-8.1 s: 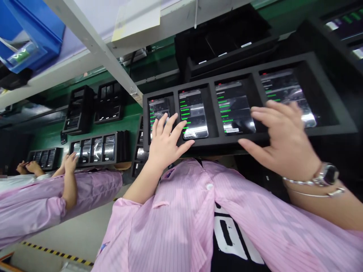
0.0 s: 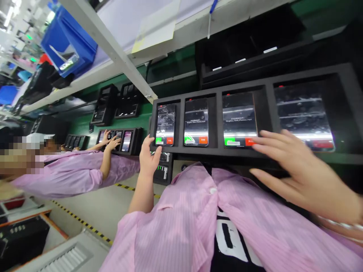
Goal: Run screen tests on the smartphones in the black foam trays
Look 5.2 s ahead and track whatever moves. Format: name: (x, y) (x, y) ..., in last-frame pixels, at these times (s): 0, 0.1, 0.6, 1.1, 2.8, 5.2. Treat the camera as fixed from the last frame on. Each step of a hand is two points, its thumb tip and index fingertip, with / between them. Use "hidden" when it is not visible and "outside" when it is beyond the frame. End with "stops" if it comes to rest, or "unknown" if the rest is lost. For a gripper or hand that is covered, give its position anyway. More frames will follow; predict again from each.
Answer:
left hand: (159, 147)/(153, 138) (159, 148)/(155, 139) (188, 150)/(186, 137) (156, 137)/(150, 122) (160, 147)/(149, 128) (161, 151)/(150, 133)
right hand: (258, 171)/(256, 144) (241, 166)/(238, 143) (262, 154)/(267, 140) outside unknown

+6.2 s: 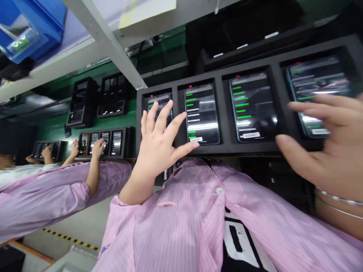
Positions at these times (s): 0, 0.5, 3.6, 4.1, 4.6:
left hand: (198, 146)/(186, 116) (194, 123)/(185, 111) (170, 144)/(161, 131) (168, 139)/(154, 121) (201, 146)/(187, 113)
right hand: (282, 133)/(293, 103) (267, 137)/(266, 125) unknown

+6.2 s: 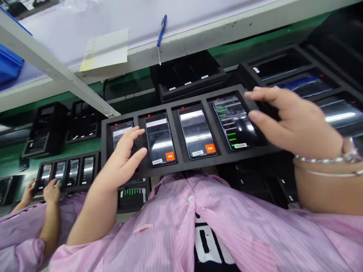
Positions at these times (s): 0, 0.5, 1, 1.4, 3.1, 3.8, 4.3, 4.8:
left hand: (146, 149)/(145, 130) (133, 103)/(134, 110) (153, 89)/(159, 87) (121, 160)/(110, 140) (130, 168)/(117, 152) unknown
right hand: (248, 114)/(245, 96) (202, 84)/(211, 93) (192, 73)/(188, 81) (260, 129)/(248, 122) unknown

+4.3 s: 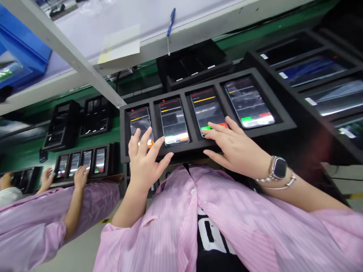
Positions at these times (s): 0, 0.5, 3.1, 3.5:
left hand: (168, 154)/(162, 140) (175, 150)/(165, 134) (91, 172)/(71, 139) (82, 146)/(75, 123)
right hand: (209, 150)/(206, 139) (249, 132)/(250, 121) (306, 118)/(287, 90) (314, 113)/(305, 86)

